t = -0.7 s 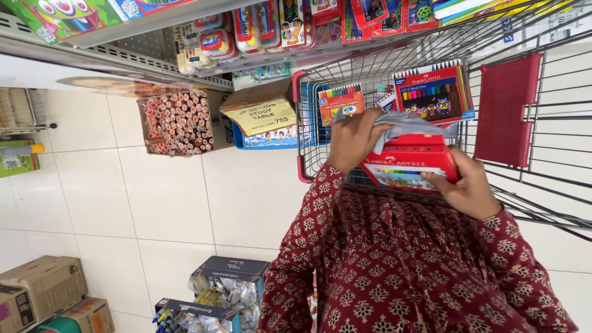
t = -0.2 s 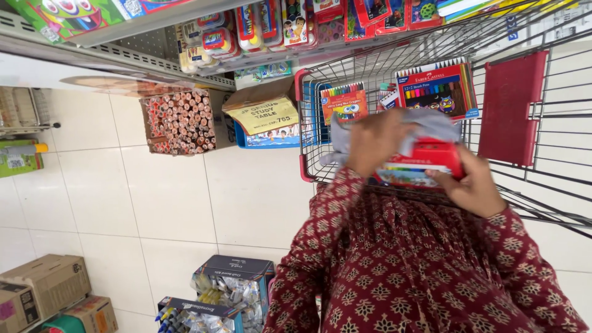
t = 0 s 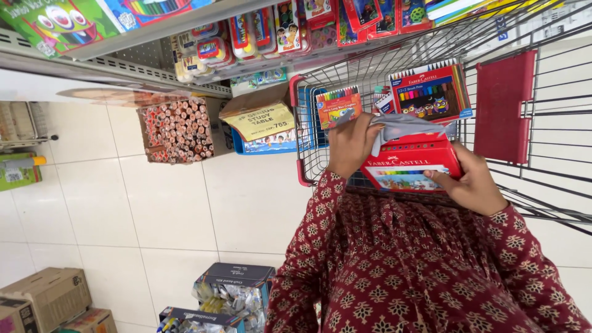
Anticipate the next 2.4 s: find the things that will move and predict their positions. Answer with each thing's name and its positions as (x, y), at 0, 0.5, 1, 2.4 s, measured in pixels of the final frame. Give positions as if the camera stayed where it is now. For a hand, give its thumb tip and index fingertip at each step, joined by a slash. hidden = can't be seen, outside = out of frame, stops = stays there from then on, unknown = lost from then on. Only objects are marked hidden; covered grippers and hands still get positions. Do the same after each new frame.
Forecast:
red Faber-Castell marker box: (412, 165) (424, 152) (398, 128) (430, 125)
grey cloth: (402, 127) (339, 122) (356, 104) (374, 108)
left hand: (380, 123)/(373, 121) (313, 111)/(320, 101) (381, 131)/(375, 118) (367, 128)/(357, 102)
right hand: (428, 173)/(431, 151) (445, 162)/(452, 134) (411, 150)/(446, 106) (494, 125)/(443, 107)

